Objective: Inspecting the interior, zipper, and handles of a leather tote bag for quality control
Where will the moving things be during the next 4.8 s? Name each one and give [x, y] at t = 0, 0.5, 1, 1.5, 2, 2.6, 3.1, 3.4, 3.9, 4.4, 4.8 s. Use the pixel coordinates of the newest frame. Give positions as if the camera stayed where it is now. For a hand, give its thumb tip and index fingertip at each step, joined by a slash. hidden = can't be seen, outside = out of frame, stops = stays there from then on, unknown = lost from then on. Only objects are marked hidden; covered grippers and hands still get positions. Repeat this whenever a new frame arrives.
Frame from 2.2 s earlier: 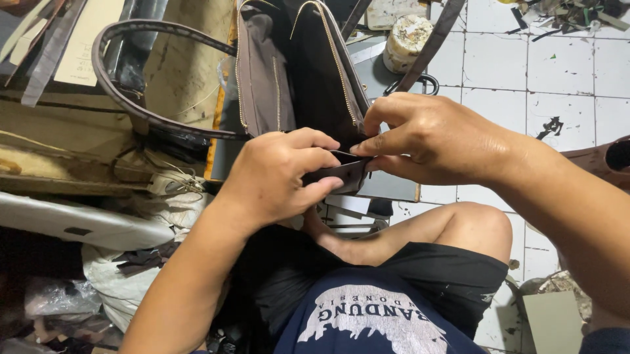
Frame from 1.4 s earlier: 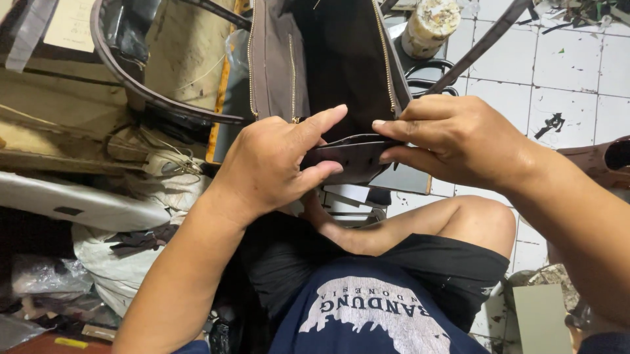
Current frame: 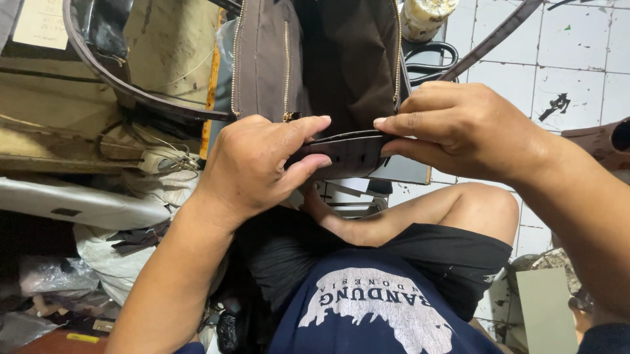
dark brown leather tote bag: [320, 67] [320, 66] [322, 60] [316, 59] [310, 46] [316, 52] [327, 72] [355, 74] [345, 61] [336, 40] [335, 43]
left hand: [325, 153]/[322, 120] [326, 155]/[323, 120] [345, 152]/[353, 133] [374, 146]/[367, 145] [385, 154]/[376, 144] [374, 157]/[365, 150] [354, 148]/[337, 140] [386, 158]/[378, 149] [399, 162]/[388, 152] [395, 158]/[386, 154] [395, 156]/[386, 156]
right hand: [387, 148]/[379, 124] [389, 151]/[378, 120] [422, 144]/[419, 118] [396, 130]/[399, 134] [382, 135]/[396, 138] [372, 134]/[368, 126] [410, 208]/[407, 204] [520, 217]/[534, 205] [559, 221]/[610, 251] [566, 220]/[607, 253] [548, 189]/[558, 181]

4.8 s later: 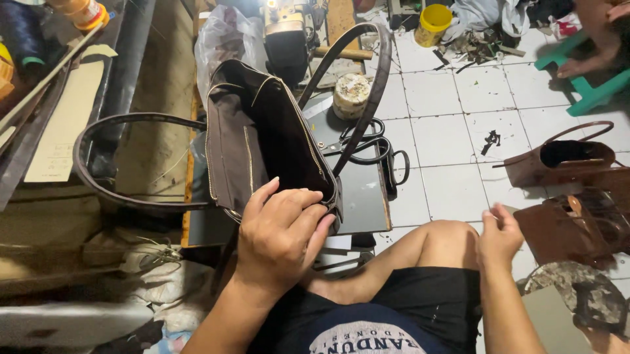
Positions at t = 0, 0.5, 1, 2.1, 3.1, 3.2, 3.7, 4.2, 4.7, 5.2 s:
dark brown leather tote bag: [268, 143] [273, 148] [269, 147] [268, 150] [264, 157] [261, 160] [256, 155] [262, 156] [261, 153] [266, 149]
left hand: [329, 212]/[323, 213] [333, 214]/[327, 215] [334, 217]/[329, 214] [307, 228]/[299, 218] [273, 223]/[257, 187] [272, 224]/[257, 186] [284, 215]/[283, 221] [279, 202]/[275, 191] [314, 237]/[306, 211] [312, 217]/[305, 216]
right hand: [488, 213]/[495, 205] [385, 189]/[382, 180] [348, 200]/[336, 192] [337, 210]/[330, 200] [327, 205]/[319, 197] [325, 206]/[310, 204] [274, 223]/[297, 233] [304, 242]/[294, 198] [339, 216]/[323, 195] [345, 202]/[325, 198]

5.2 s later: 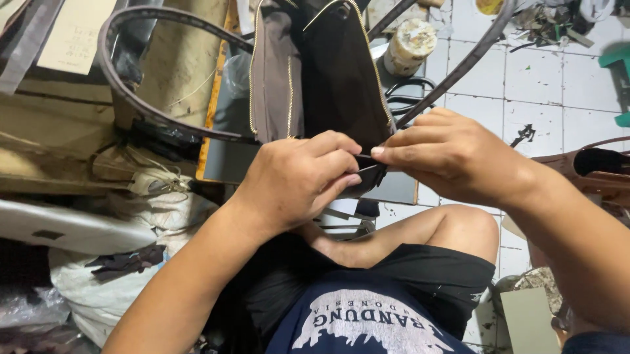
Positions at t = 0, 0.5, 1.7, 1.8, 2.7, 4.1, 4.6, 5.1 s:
dark brown leather tote bag: [320, 84] [323, 82] [328, 87] stops
left hand: [357, 174]/[348, 171] [358, 176]/[349, 172] [333, 166]/[335, 162] [335, 167]/[337, 163] [340, 169]/[343, 164] stops
right hand: [397, 164]/[376, 156] [382, 173]/[375, 156] [393, 160]/[391, 153] [394, 158]/[393, 154] [400, 156]/[400, 152] stops

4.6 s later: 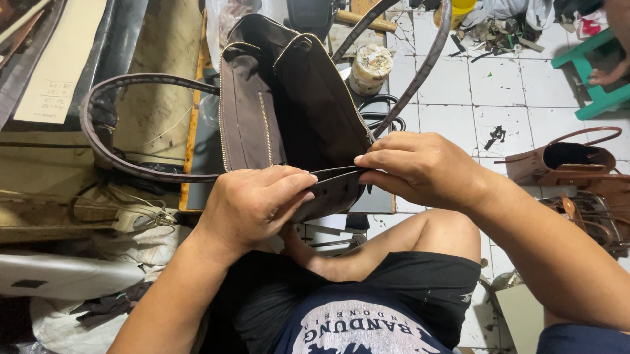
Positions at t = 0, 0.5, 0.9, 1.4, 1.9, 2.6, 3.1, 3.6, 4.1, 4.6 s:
left hand: [307, 188]/[311, 181] [308, 187]/[311, 182] [308, 187]/[310, 181] [308, 187]/[310, 181] [307, 187]/[309, 183] [290, 191]/[287, 144] [291, 193]/[292, 153] [291, 193]/[293, 160] [293, 193]/[293, 181] [299, 189]/[293, 189]

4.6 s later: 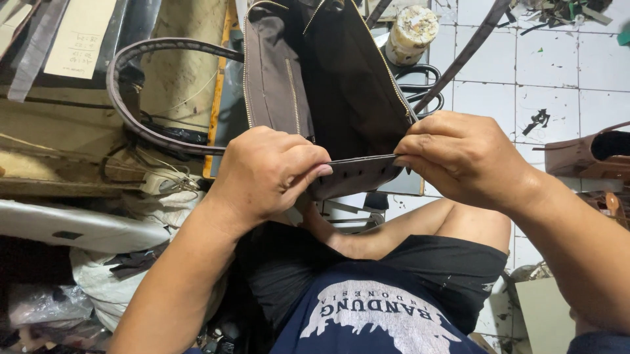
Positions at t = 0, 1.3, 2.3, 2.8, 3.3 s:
left hand: [329, 163]/[322, 162] [352, 173]/[346, 172] [363, 178]/[357, 173] [365, 177]/[360, 167] [366, 177]/[363, 171]
right hand: [396, 156]/[397, 152] [397, 159]/[386, 155] [384, 171]/[380, 166] [376, 175]/[376, 175] [378, 174]/[378, 172]

